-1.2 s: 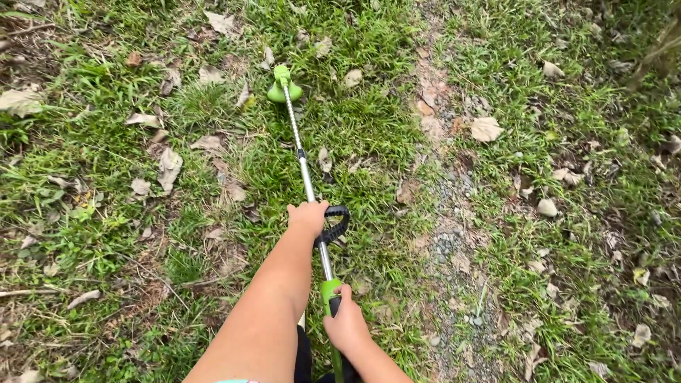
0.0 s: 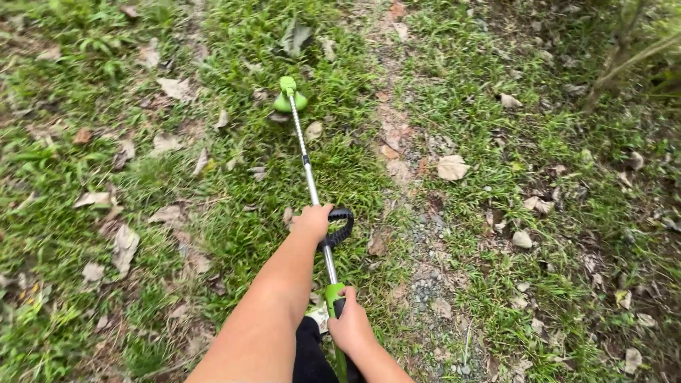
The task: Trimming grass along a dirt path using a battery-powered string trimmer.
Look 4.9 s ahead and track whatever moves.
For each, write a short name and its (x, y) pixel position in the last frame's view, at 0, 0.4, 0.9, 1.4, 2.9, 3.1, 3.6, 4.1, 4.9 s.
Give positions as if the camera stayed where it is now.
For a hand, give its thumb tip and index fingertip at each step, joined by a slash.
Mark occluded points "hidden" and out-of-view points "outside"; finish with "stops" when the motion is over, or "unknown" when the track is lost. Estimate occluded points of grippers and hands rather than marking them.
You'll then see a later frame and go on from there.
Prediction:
green and silver string trimmer: (314, 194) (355, 182) (358, 172) (314, 153) (293, 134) (293, 134) (296, 135) (295, 136) (308, 144)
left hand: (314, 220)/(330, 212) (353, 207)/(365, 211) (359, 198)/(373, 199) (321, 181)/(331, 185) (310, 169)/(315, 170) (310, 169)/(313, 171) (310, 172)/(315, 173) (308, 171)/(313, 172) (315, 176)/(322, 179)
right hand: (333, 321)/(338, 299) (366, 307)/(372, 287) (366, 297)/(372, 275) (336, 273)/(339, 253) (323, 259)/(328, 238) (319, 261)/(325, 239) (323, 260)/(330, 240) (322, 259)/(328, 241) (324, 266)/(332, 249)

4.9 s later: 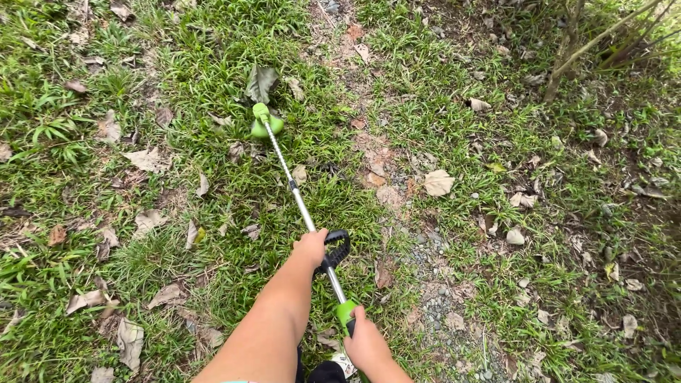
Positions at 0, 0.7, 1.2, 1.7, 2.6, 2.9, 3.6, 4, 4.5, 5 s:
green and silver string trimmer: (305, 215) (308, 211) (309, 206) (310, 200) (300, 192) (296, 193) (294, 187) (291, 188) stops
left hand: (318, 245)/(326, 245) (321, 241)/(327, 243) (321, 236)/(329, 237) (323, 229)/(328, 228) (310, 219)/(318, 217) (309, 214)/(317, 212) (303, 212)/(313, 208) (299, 212)/(310, 203) stops
right hand: (349, 340)/(352, 319) (345, 337)/(349, 316) (348, 326)/(350, 305) (348, 317)/(352, 299) (333, 286)/(336, 272) (331, 276)/(334, 264) (328, 270)/(330, 259) (325, 269)/(328, 258) stops

